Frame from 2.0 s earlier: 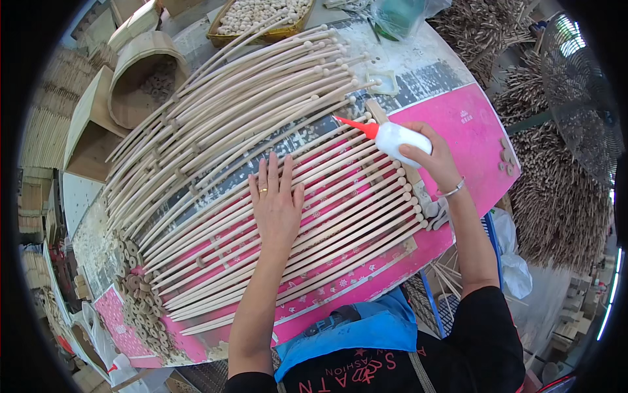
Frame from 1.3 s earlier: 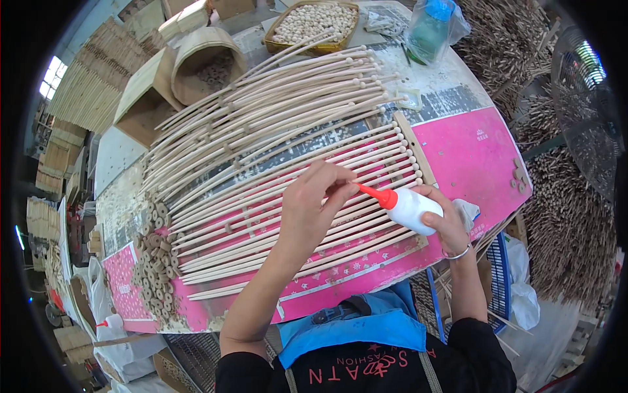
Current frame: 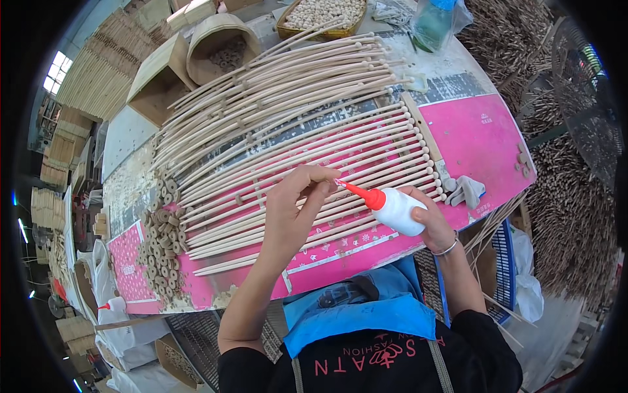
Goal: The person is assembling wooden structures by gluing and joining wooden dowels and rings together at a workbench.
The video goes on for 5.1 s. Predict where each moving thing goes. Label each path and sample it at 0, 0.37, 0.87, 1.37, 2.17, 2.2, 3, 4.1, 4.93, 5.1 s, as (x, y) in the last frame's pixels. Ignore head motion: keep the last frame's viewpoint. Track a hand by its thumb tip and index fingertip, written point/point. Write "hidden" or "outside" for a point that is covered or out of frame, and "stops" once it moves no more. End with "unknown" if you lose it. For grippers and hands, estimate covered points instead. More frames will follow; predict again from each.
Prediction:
white glue bottle with red nozzle: (396, 210) (393, 215) (395, 215) (393, 218) (394, 211) (393, 211) (395, 221) (410, 237) (491, 163) (491, 163)
left hand: (326, 182)/(334, 173) (327, 196)/(335, 189) (333, 191)/(344, 178) (332, 195)/(342, 181) (311, 177)/(321, 165) (318, 179)/(325, 163) (322, 192)/(332, 180) (362, 208)/(389, 191) (457, 183)/(466, 176) (460, 198)/(467, 189)
right hand: (413, 209)/(391, 193) (409, 213)/(386, 200) (414, 208)/(384, 200) (409, 211)/(384, 203) (413, 203)/(387, 195) (412, 203)/(387, 195) (405, 228)/(396, 202) (425, 232)/(397, 224) (496, 190)/(511, 183) (469, 209)/(472, 196)

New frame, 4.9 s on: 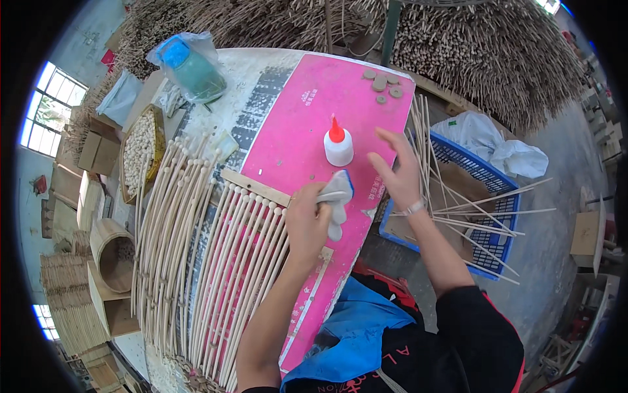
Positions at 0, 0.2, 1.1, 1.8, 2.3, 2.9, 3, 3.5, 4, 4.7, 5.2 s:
white glue bottle with red nozzle: (339, 146) (339, 146) (339, 146) (339, 146) (339, 146) (339, 146) (339, 146) (277, 176) (258, 217) (234, 187) (234, 188)
grey work glove: (336, 199) (339, 217) (319, 274) (303, 282) (297, 272) (340, 193) stops
left hand: (322, 204)/(324, 187) (332, 219)/(333, 202) (302, 270)/(288, 238) (303, 280)/(264, 241) (306, 289)/(265, 250) (262, 295)/(249, 274) (250, 292)/(238, 272) (270, 262)/(244, 234) (263, 229)/(263, 209) (230, 258)/(210, 247) unknown
right hand: (370, 159)/(381, 133) (352, 217)/(347, 197) (321, 256)/(314, 249) (313, 284)/(303, 272) (316, 272)/(308, 260) (359, 162)/(363, 139) (350, 153)/(358, 118) (291, 198)/(275, 156) (272, 213)/(273, 187) (249, 187)/(239, 165) (247, 185)/(238, 165)

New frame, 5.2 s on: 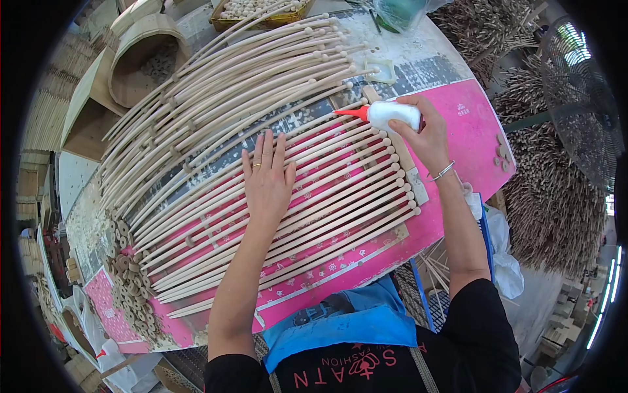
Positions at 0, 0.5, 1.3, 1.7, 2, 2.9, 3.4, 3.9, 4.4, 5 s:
white glue bottle with red nozzle: (391, 116) (390, 116) (390, 117) (391, 117) (390, 118) (392, 130) (398, 135) (399, 140) (400, 147) (404, 152)
right hand: (392, 123)/(400, 102) (390, 121)/(400, 103) (390, 121)/(399, 104) (391, 121)/(401, 104) (391, 121)/(400, 105) (393, 133)/(403, 118) (400, 137)/(410, 121) (400, 143)/(410, 126) (401, 148)/(412, 132) (405, 154)/(416, 137)

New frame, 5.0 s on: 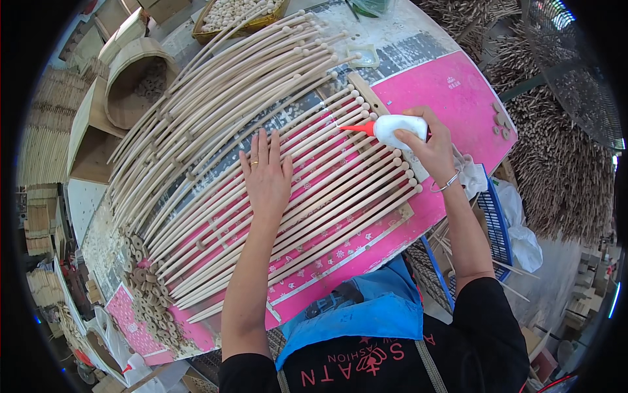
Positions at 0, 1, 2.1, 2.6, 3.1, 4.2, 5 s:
white glue bottle with red nozzle: (396, 131) (404, 138) (411, 152) (416, 154) (416, 178) (411, 183) (410, 177)
right hand: (397, 132)/(407, 115) (406, 138)/(414, 124) (414, 152)/(422, 137) (420, 155)/(427, 140) (424, 181)/(427, 163) (416, 190)/(427, 171) (417, 182)/(426, 164)

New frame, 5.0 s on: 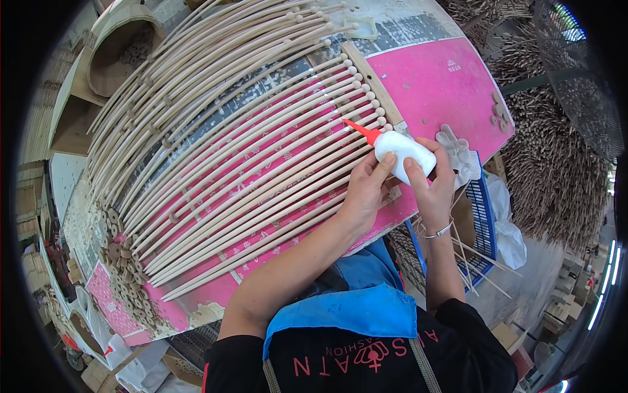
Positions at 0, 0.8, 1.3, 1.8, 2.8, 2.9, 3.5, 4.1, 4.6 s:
white glue bottle with red nozzle: (400, 154) (394, 143) (394, 142) (389, 134) (402, 175) (403, 175) (406, 183) (408, 191) (411, 197)
left hand: (392, 153)/(400, 149) (382, 140)/(391, 136) (383, 138)/(391, 136) (377, 131)/(388, 131) (393, 173)/(401, 168) (393, 174)/(401, 169) (396, 181)/(403, 175) (399, 189)/(406, 184) (402, 196)/(410, 189)
right hand: (408, 161)/(419, 143) (398, 148)/(410, 130) (399, 147)/(411, 129) (393, 138)/(406, 121) (407, 183)/(421, 164) (408, 184)/(421, 164) (411, 191)/(424, 171) (413, 200)/(426, 180) (417, 207)/(430, 187)

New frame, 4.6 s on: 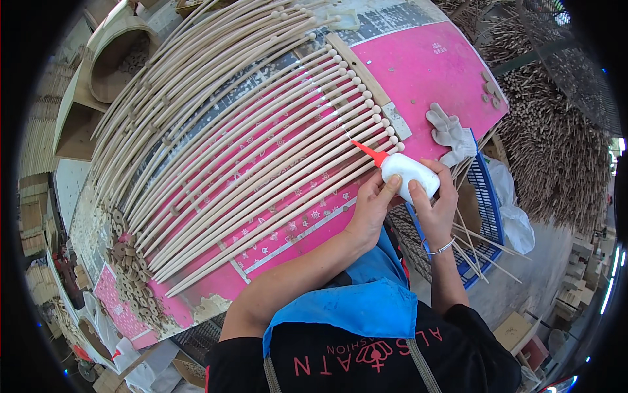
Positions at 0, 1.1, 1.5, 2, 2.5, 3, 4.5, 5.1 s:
white glue bottle with red nozzle: (405, 175) (409, 190) (413, 197) (413, 200) (416, 205) (414, 203) (399, 169) (389, 160)
left hand: (396, 173)/(404, 168) (400, 188)/(406, 183) unknown
right hand: (412, 183)/(423, 163) (415, 198)/(428, 178) (419, 205)/(431, 186) (418, 209)/(430, 188) (421, 214)/(433, 194) (418, 213)/(431, 193) (404, 177)/(416, 157) (392, 172)/(405, 144)

